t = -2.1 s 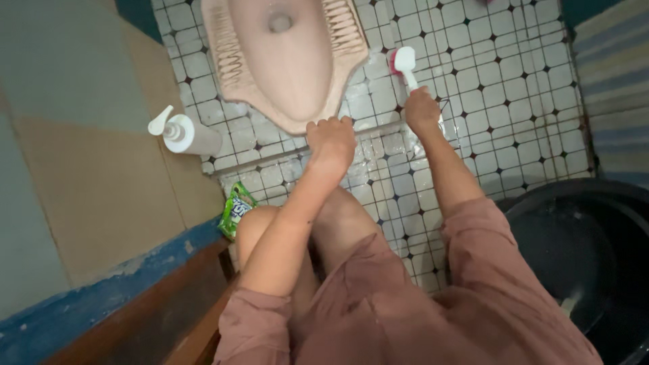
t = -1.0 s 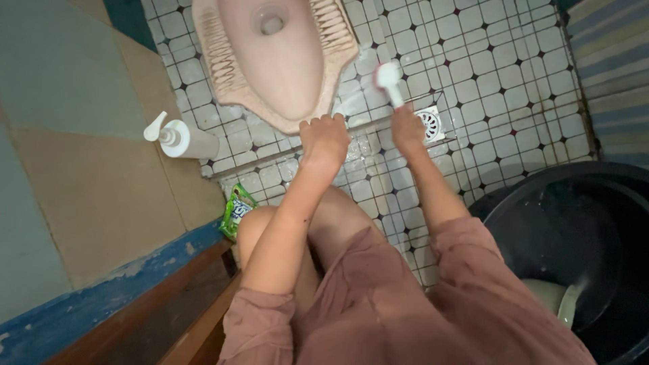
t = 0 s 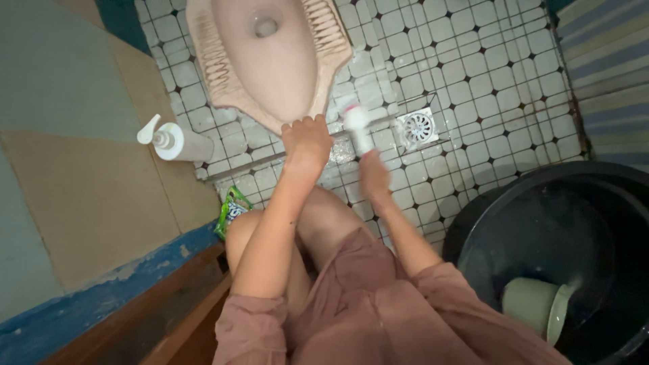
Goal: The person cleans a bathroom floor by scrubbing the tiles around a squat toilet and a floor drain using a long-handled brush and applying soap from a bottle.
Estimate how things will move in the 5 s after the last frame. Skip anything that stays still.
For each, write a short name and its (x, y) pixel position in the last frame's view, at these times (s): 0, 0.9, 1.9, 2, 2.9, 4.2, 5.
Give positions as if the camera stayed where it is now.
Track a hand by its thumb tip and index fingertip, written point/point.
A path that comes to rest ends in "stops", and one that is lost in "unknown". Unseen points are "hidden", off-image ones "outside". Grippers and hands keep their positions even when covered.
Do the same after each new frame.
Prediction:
white and pink long-handled scrub brush: (363, 140) (395, 114) (401, 131) (405, 114) (360, 161) (401, 143) (420, 154)
left hand: (332, 139)/(317, 125) (321, 140)/(310, 128) (326, 148)/(315, 134) (324, 145)/(313, 132) (330, 146)/(320, 135) (337, 152)/(324, 135) (344, 156)/(333, 139)
right hand: (365, 157)/(371, 154) (398, 127)/(405, 127) (416, 145)/(422, 143) (412, 132)/(419, 129) (361, 162)/(354, 172) (401, 157)/(408, 161) (423, 171)/(425, 169)

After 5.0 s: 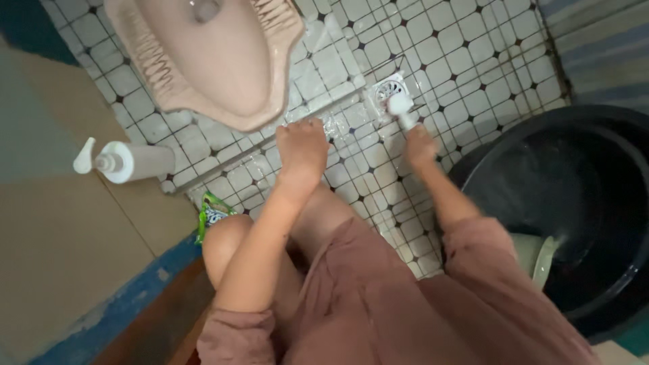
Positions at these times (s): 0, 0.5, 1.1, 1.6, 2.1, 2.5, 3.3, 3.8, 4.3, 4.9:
white and pink long-handled scrub brush: (408, 122) (394, 139) (419, 126) (399, 132) (412, 127) (373, 163) (342, 177) (369, 173) (387, 184) (373, 128)
left hand: (327, 146)/(312, 129) (325, 143)/(315, 129) (325, 145)/(322, 133) (334, 150)/(319, 135) (330, 159)/(316, 143) (321, 156)/(307, 139) (311, 150)/(303, 138) (315, 158)/(297, 143) (313, 162)/(296, 146) (335, 149)/(325, 134)
right hand: (413, 140)/(415, 137) (396, 158)/(404, 148) (411, 125)/(400, 135) (399, 133)/(390, 143) (409, 131)/(400, 145) (376, 166)/(375, 178) (349, 187)/(350, 187) (369, 184)/(372, 190) (386, 190)/(390, 199) (372, 140)/(375, 144)

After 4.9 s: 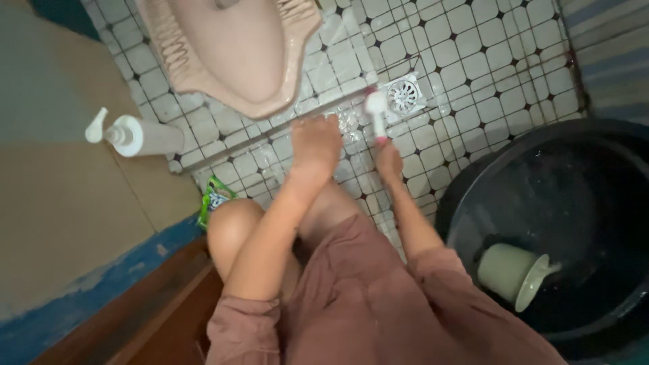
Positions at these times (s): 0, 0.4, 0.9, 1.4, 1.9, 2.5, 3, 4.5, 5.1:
white and pink long-handled scrub brush: (379, 127) (391, 126) (406, 133) (421, 87) (399, 95) (414, 94) (420, 75) (399, 80) (398, 84)
left hand: (337, 140)/(329, 125) (345, 145)/(337, 128) (336, 143)/(325, 124) (337, 144)/(325, 126) (341, 145)/(330, 127) (338, 146)/(329, 130) (341, 145)/(332, 131) (354, 114)/(354, 112) (343, 90)/(343, 83)
right hand: (377, 139)/(381, 143) (392, 133)/(394, 136) (405, 142)/(411, 144) (416, 101)/(423, 106) (394, 108)/(401, 111) (407, 104)/(412, 109) (415, 92)/(417, 96) (394, 102)/(401, 103) (400, 108)/(403, 111)

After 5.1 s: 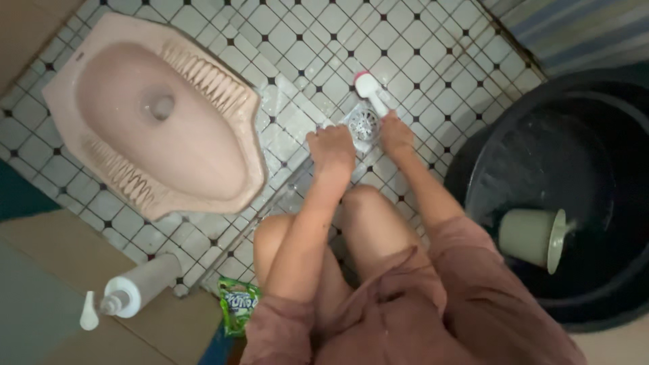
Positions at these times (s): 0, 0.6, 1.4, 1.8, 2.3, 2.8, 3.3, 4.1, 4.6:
white and pink long-handled scrub brush: (378, 104) (380, 112) (367, 78) (339, 95) (342, 93) (355, 63) (362, 46) (336, 73) (354, 57)
left hand: (342, 141)/(338, 134) (335, 121)/(320, 111) (317, 107)/(301, 98) (316, 102)/(298, 96) (295, 110)/(280, 107) (303, 110)/(289, 107) (313, 109)/(297, 103) stops
right hand: (389, 124)/(393, 125) (389, 128)/(393, 127) (369, 93)/(378, 95) (355, 108)/(359, 103) (357, 105)/(365, 100) (367, 78)/(373, 74) (371, 61)/(378, 61) (348, 87)/(354, 80) (360, 68)/(368, 70)

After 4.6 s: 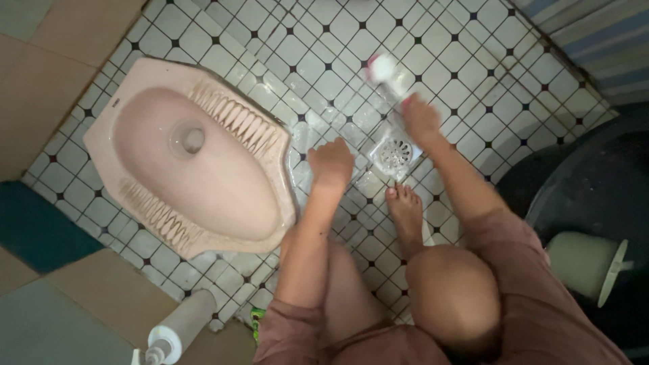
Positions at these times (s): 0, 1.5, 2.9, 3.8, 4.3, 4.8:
white and pink long-handled scrub brush: (398, 90) (426, 100) (393, 98) (379, 115) (400, 123) (426, 127)
left hand: (353, 156)/(339, 151) (348, 156)/(331, 150) (350, 156)/(336, 150) (325, 157)/(308, 154) (314, 159)/(300, 154) (326, 142)/(312, 142)
right hand: (404, 104)/(413, 104) (434, 116)/(443, 118) (408, 110)/(415, 107) (382, 118)/(400, 127) (402, 128)/(417, 139) (431, 133)/(454, 138)

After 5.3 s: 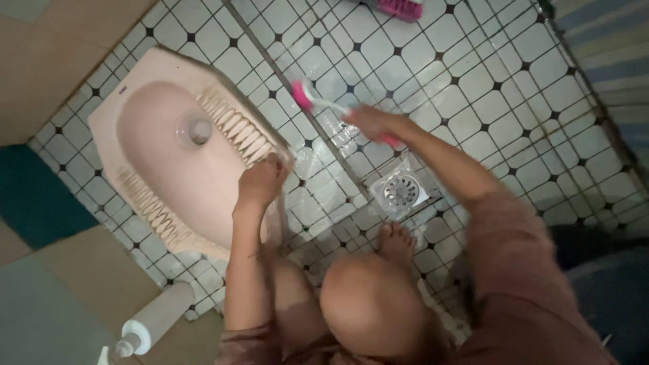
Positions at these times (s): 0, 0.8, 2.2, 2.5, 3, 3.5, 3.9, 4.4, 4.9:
white and pink long-handled scrub brush: (340, 111) (402, 162) (361, 123) (384, 169) (358, 154) (293, 90) (352, 140) (341, 139) (281, 102)
left hand: (286, 168)/(277, 169) (288, 172)/(279, 173) (299, 178)/(284, 169) (294, 177)/(282, 172) (292, 183)/(280, 174) (285, 186)/(271, 179) (272, 187)/(261, 181) (279, 174)/(267, 168) (277, 170)/(269, 166)
right hand: (344, 126)/(351, 126) (405, 172)/(426, 177) (365, 134)/(376, 137) (383, 178)/(397, 185) (359, 166)/(369, 167) (307, 103)/(314, 99) (362, 148)/(367, 145) (349, 148)/(357, 149) (290, 110)/(300, 108)

